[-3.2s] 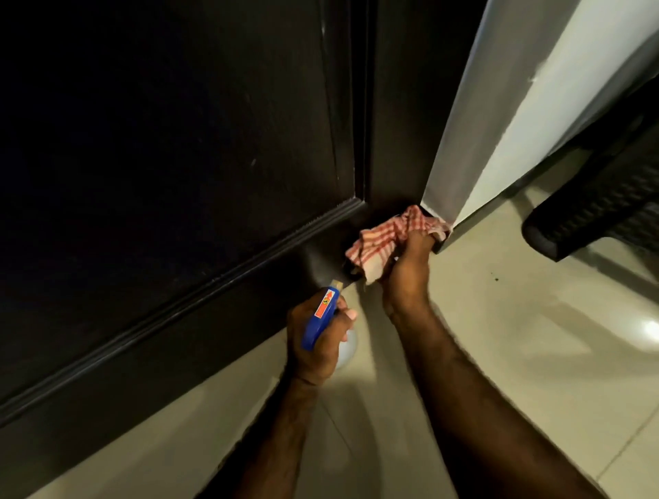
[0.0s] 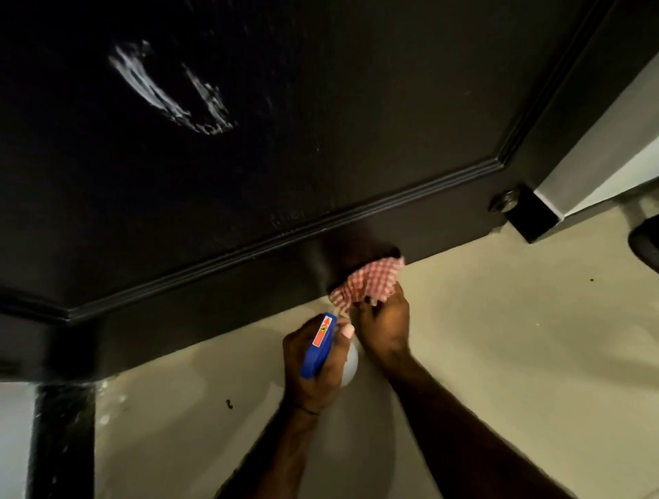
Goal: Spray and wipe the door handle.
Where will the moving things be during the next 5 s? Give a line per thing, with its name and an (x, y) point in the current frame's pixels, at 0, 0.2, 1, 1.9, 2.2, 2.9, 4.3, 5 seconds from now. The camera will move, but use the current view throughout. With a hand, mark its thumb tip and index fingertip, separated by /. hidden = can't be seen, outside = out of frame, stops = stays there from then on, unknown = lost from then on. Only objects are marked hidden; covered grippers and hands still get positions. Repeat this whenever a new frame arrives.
white spray bottle with blue trigger head: hidden (322, 355) (283, 358) (223, 368) (200, 387) (121, 432) (105, 452) outside
red and white checkered cloth: hidden (368, 257) (334, 257) (263, 279) (261, 318) (89, 320) (149, 363) (381, 483)

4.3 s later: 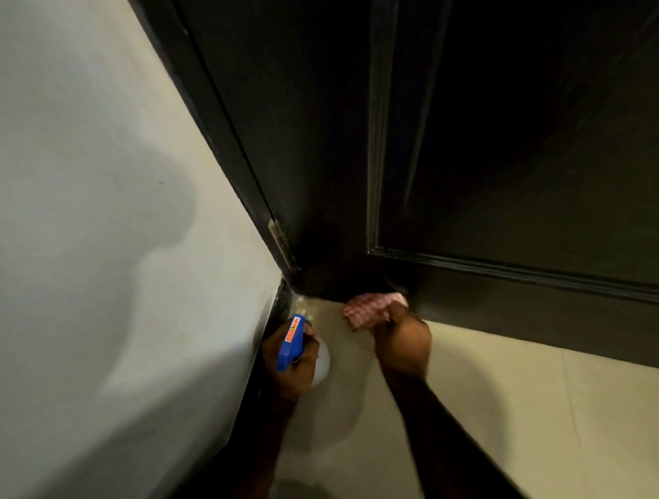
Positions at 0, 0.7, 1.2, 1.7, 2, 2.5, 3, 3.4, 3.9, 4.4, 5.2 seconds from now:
white spray bottle with blue trigger head: (303, 351) outside outside (375, 383) (344, 319) (453, 344) (607, 369) (587, 355) (490, 353) (329, 340) (631, 377)
red and white checkered cloth: (372, 309) outside outside (493, 375) (492, 376) (614, 370) outside outside outside (448, 275) outside
left hand: (315, 333)/(305, 331) outside outside (399, 346)/(395, 357) (377, 280)/(352, 282) (498, 310)/(472, 319) outside/(630, 351) (647, 335)/(622, 319) (524, 318)/(516, 322) (341, 314)/(340, 311) outside
right hand: (382, 314)/(375, 305) outside outside (535, 392)/(504, 366) (538, 390)/(504, 358) outside/(634, 359) outside outside outside (423, 272)/(421, 297) outside

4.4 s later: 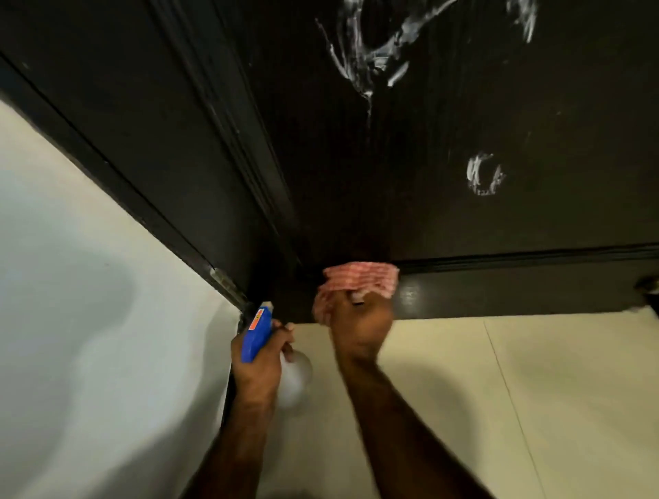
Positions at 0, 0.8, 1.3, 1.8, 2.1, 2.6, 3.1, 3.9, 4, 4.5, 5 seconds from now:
white spray bottle with blue trigger head: (277, 357) (490, 326) outside (643, 300) outside outside (623, 138) (243, 93) (223, 163) (158, 246) (163, 299)
red and white checkered cloth: (356, 282) (608, 270) outside outside outside outside outside outside outside (332, 106) (389, 144)
left hand: (284, 333)/(282, 330) (524, 298)/(505, 302) outside outside outside unknown
right hand: (338, 284)/(340, 304) (601, 272)/(600, 280) outside (653, 276)/(654, 270) outside outside outside outside outside (385, 114)/(329, 97) (430, 152)/(366, 114)

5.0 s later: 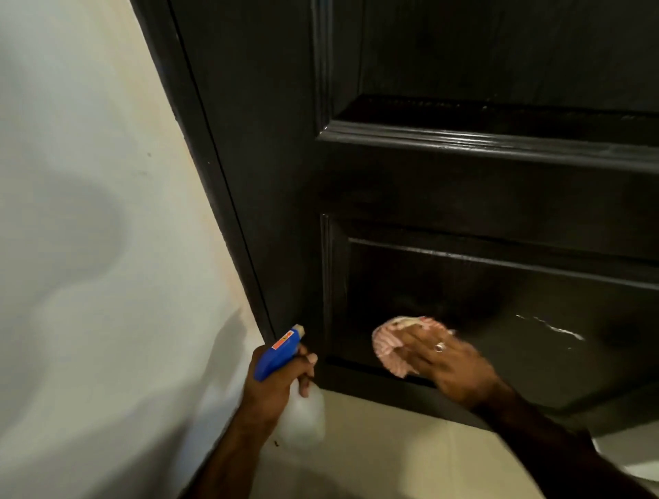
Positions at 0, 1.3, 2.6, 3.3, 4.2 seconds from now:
white spray bottle with blue trigger head: (292, 392) (311, 386) (346, 395) (376, 378) (455, 373)
red and white checkered cloth: (403, 343) (376, 318) (404, 319) (467, 319) (568, 322)
left hand: (308, 358)/(304, 360) (326, 359)/(321, 362) (372, 376)/(361, 377) (399, 358)/(387, 359) (493, 354)/(477, 354)
right hand: (420, 351)/(396, 329) (392, 336)/(376, 315) (422, 336)/(404, 315) (484, 341)/(474, 315) (523, 334)/(538, 311)

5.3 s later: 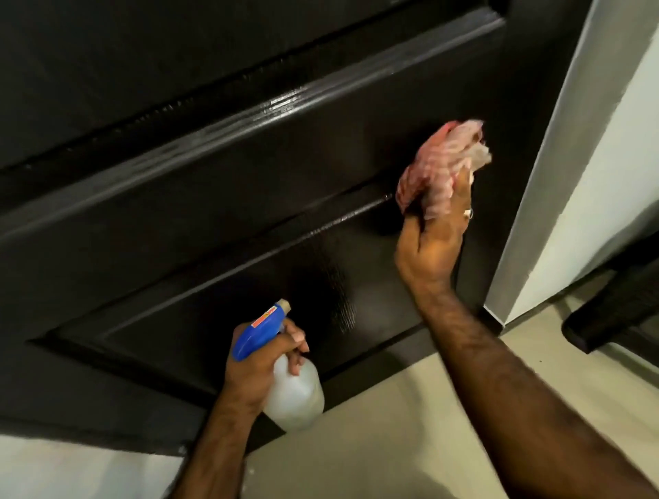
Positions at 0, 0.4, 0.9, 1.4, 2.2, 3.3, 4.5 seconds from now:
white spray bottle with blue trigger head: (284, 371) (309, 396) (289, 397) (279, 401) (290, 385) (319, 376) hidden
red and white checkered cloth: (441, 167) (440, 312) (405, 338) (365, 354) (416, 290) (441, 271) outside
dark paneled door with silver knob: (268, 154) (268, 154) (268, 154) (268, 154) (268, 154) (268, 154) outside
left hand: (299, 334)/(296, 344) (332, 364)/(322, 381) (306, 367)/(303, 376) (294, 369)/(292, 375) (304, 356)/(301, 362) (336, 317)/(339, 330) unknown
right hand: (418, 210)/(438, 177) (425, 306)/(415, 304) (393, 335)/(382, 333) (368, 353)/(354, 349) (386, 308)/(401, 300) (473, 257)/(444, 241) outside

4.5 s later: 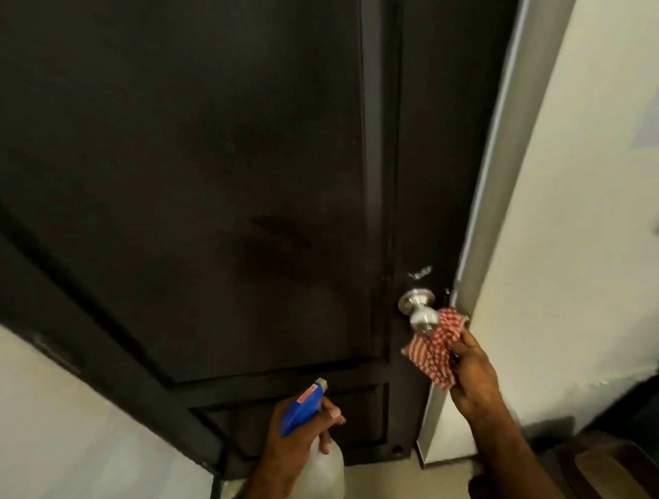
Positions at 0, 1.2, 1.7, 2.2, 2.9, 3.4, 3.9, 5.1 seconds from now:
white spray bottle with blue trigger head: (314, 446) outside outside outside outside outside outside outside
red and white checkered cloth: (436, 348) outside outside outside outside outside outside outside
dark paneled door with silver knob: (247, 206) (310, 277) (310, 277) (310, 277) (310, 277) (351, 307) (359, 311) (362, 304)
left hand: (337, 414)/(330, 410) outside outside outside outside outside outside outside
right hand: (452, 346)/(448, 325) outside outside outside outside outside outside outside

